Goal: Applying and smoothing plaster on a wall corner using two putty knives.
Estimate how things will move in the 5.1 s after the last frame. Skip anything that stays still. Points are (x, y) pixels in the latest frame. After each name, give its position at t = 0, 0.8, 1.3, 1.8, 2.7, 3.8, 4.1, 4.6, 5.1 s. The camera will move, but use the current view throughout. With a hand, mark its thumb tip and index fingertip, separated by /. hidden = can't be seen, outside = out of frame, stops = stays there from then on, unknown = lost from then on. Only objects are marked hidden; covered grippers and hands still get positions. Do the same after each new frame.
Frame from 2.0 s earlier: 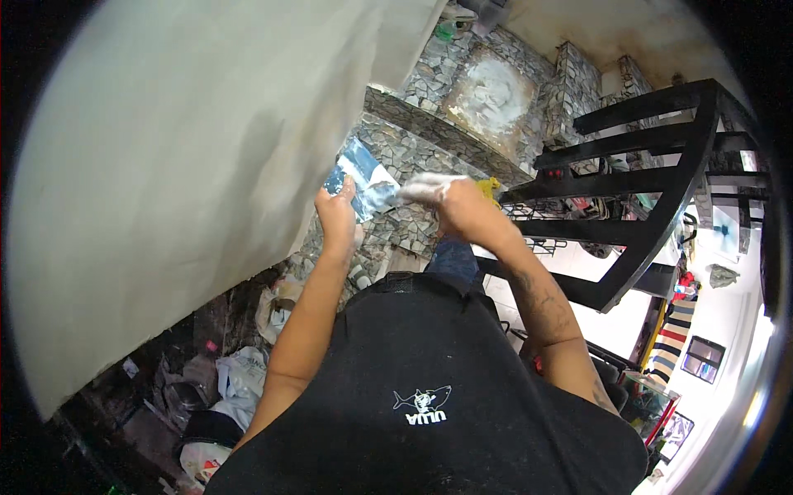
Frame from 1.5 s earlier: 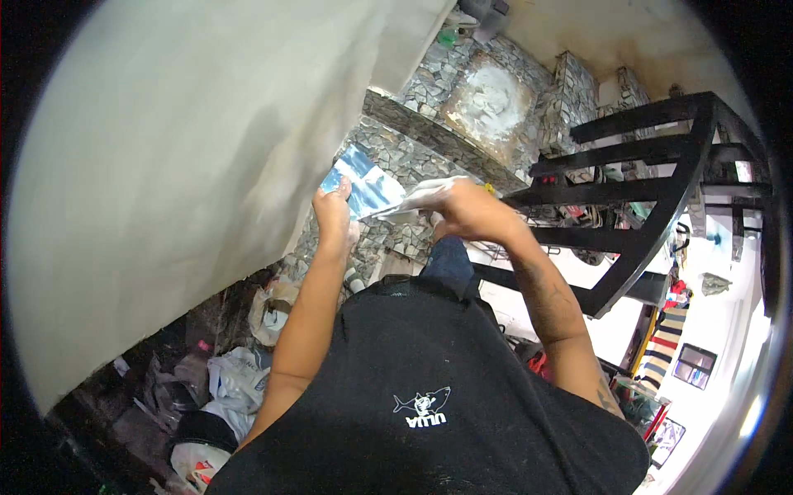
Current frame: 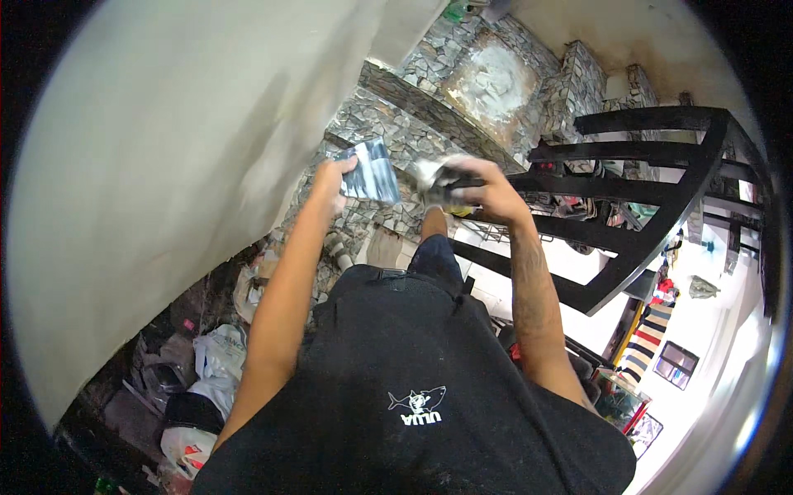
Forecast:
blue steel putty knife: (369, 173) (378, 174) (356, 156) (368, 169) (388, 174) (383, 173) (337, 163) (341, 205) (342, 179)
dark steel putty knife: (440, 182) (409, 175) (414, 210) (396, 191) (471, 170) (430, 196) (500, 193) (442, 210) (477, 213)
left hand: (355, 162)/(360, 161) (364, 152)/(367, 160) (346, 145)/(346, 147) (362, 155)/(356, 161) (371, 165)/(377, 156) (367, 163)/(375, 156) (323, 156)/(330, 147) (332, 196)/(333, 186) (331, 179)/(331, 171)
right hand: (456, 202)/(438, 172) (428, 189)/(399, 159) (436, 218)/(409, 195) (426, 208)/(392, 183) (476, 199)/(466, 153) (450, 214)/(432, 181) (494, 222)/(519, 182) (448, 242)/(459, 199) (474, 232)/(471, 206)

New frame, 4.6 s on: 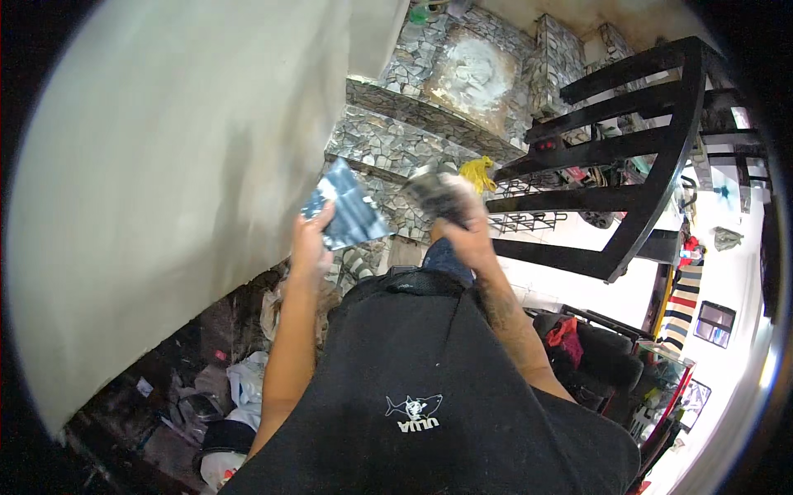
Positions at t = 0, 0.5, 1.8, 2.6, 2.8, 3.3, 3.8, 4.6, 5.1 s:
blue steel putty knife: (343, 208) (343, 186) (355, 199) (357, 190) (372, 182) (430, 106) (447, 99) (383, 82) (360, 109)
dark steel putty knife: (434, 196) (483, 201) (390, 176) (374, 178) (388, 166) (478, 110) (486, 85) (479, 64) (428, 144)
left hand: (333, 201)/(334, 192) (332, 187)/(332, 180) (351, 198)/(345, 206) (355, 189)/(355, 190) (359, 180)/(360, 180) (422, 99)/(431, 100) (425, 86)/(431, 79) (360, 86)/(355, 76) (331, 106)/(340, 96)
right hand: (446, 226)/(447, 182) (484, 220)/(476, 194) (395, 173)/(402, 166) (382, 185)/(383, 177) (396, 172)/(394, 164) (503, 141)/(503, 118) (500, 115)/(493, 98) (484, 93)/(482, 54) (442, 152)/(424, 120)

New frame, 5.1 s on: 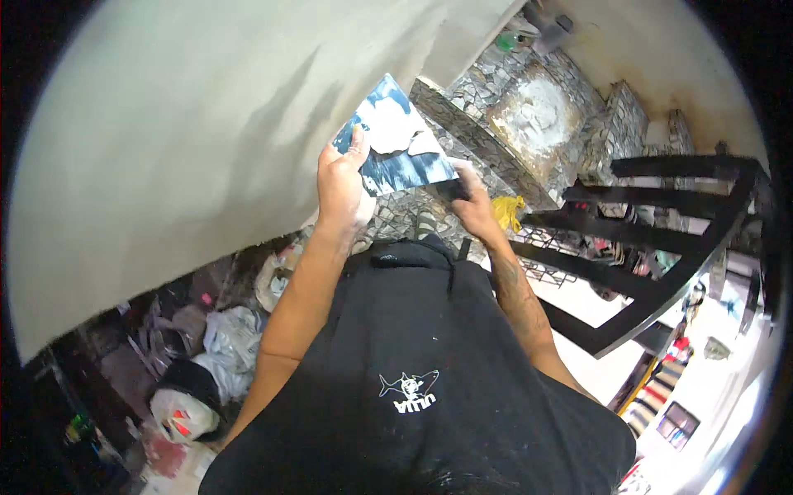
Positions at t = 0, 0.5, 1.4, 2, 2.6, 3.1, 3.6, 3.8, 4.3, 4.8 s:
blue steel putty knife: (390, 142) (379, 161) (409, 199) (381, 176) (411, 188) (421, 210) (388, 177) (400, 196) (362, 188) (366, 193)
dark steel putty knife: (451, 189) (450, 198) (438, 198) (516, 228) (508, 220) (463, 223) (441, 223) (456, 234) (416, 217) (518, 159)
left hand: (362, 132)/(374, 123) (354, 157)/(362, 150) (386, 218)/(416, 187) (362, 172)/(370, 161) (400, 191)/(402, 174) (410, 206)/(417, 188) (389, 182)/(389, 169) (383, 192)/(385, 177) (354, 189)/(354, 174) (338, 191)/(349, 173)
right hand: (462, 201)/(454, 164) (466, 209)/(466, 193) (443, 202)/(445, 193) (522, 244)/(523, 222) (488, 238)/(518, 218) (456, 234)/(461, 210) (438, 239)/(448, 207) (441, 237)/(447, 209) (424, 238)/(416, 198) (502, 183)/(506, 171)

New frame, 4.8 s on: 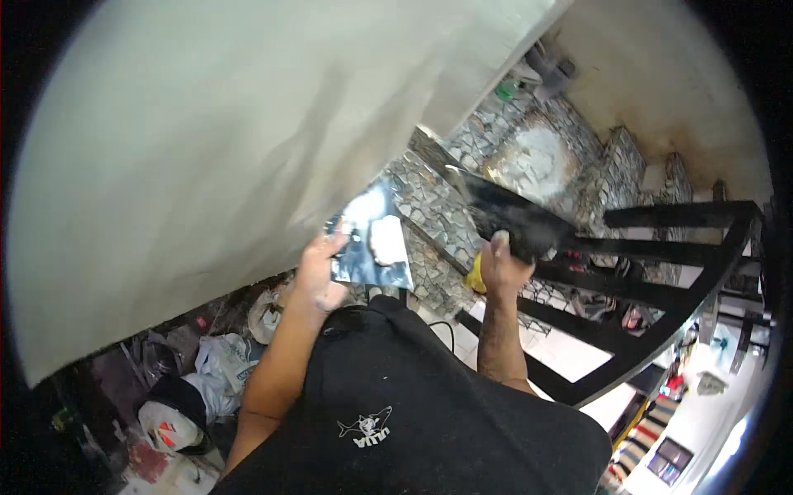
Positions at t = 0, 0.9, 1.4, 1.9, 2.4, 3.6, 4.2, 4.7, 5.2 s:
blue steel putty knife: (369, 241) (300, 293) (297, 307) (247, 328) (238, 347) (220, 319) (240, 332) (230, 336) (223, 338)
dark steel putty knife: (511, 214) (441, 306) (382, 321) (510, 122) outside (269, 338) (345, 280) outside outside
left hand: (344, 238)/(354, 221) (275, 295)/(279, 279) (264, 314)/(269, 310) (230, 341)/(234, 324) (225, 359)/(230, 347) (212, 345)/(217, 329) (227, 350)/(226, 335) (214, 359)/(221, 350) (220, 354)/(228, 344)
right hand: (495, 237)/(499, 225) (428, 337)/(442, 310) (374, 348)/(377, 313) (494, 125)/(506, 112) outside (270, 361)/(261, 317) (356, 292)/(332, 267) outside outside

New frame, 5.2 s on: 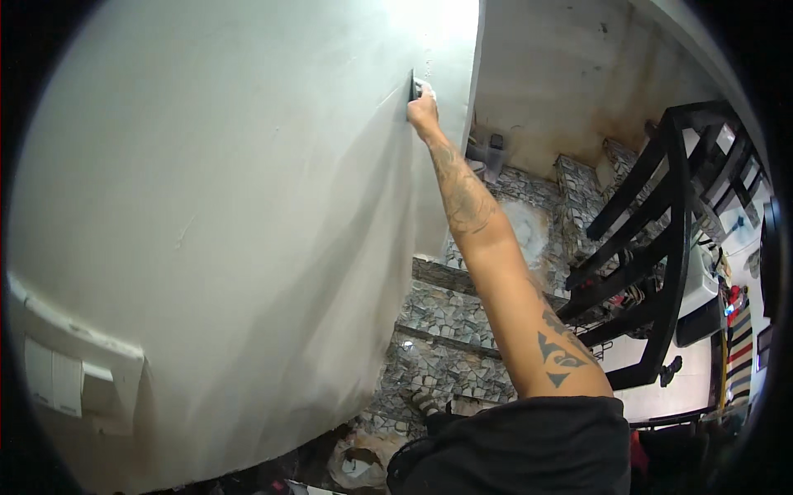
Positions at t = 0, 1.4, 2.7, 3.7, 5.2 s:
blue steel putty knife: (310, 489) (393, 437) (359, 478) outside outside
dark steel putty knife: (414, 87) (417, 429) (412, 371) (309, 171) outside
left hand: outside/(315, 493) (376, 427)/(386, 426) (354, 471)/(355, 465) (344, 494)/(342, 491) outside
right hand: (417, 102)/(416, 82) (444, 434)/(407, 427) (426, 370)/(412, 359) (331, 196)/(329, 155) outside/(342, 491)

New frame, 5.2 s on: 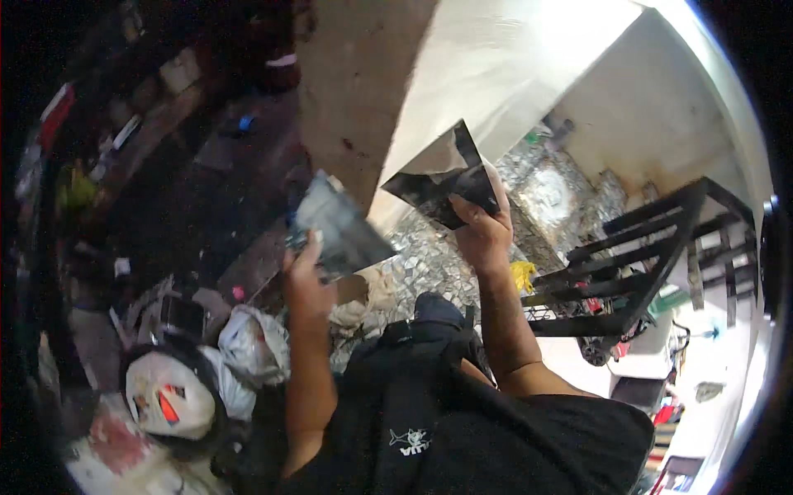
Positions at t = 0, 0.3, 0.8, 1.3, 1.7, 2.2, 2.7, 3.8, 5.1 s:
blue steel putty knife: (337, 231) (354, 211) (321, 239) (352, 236) (397, 232) (332, 259) (334, 258) (317, 264) (332, 246)
dark steel putty knife: (444, 177) (402, 218) (516, 137) (527, 133) (445, 249) (529, 141) (528, 48) (418, 73) (532, 69)
left hand: (330, 264)/(314, 232) (355, 252)/(338, 221) (297, 249)/(309, 214) (331, 239)/(329, 234) (384, 235)/(381, 223) (309, 261)/(309, 252) (318, 257)/(312, 251) (302, 275)/(299, 260) (300, 243)/(325, 234)
right hand: (460, 211)/(465, 164) (432, 247)/(402, 221) (497, 148)/(505, 124) (527, 162)/(527, 135) (440, 273)/(439, 229) (519, 139)/(525, 124) (523, 60)/(531, 44) (406, 101)/(426, 45) (523, 79)/(530, 68)

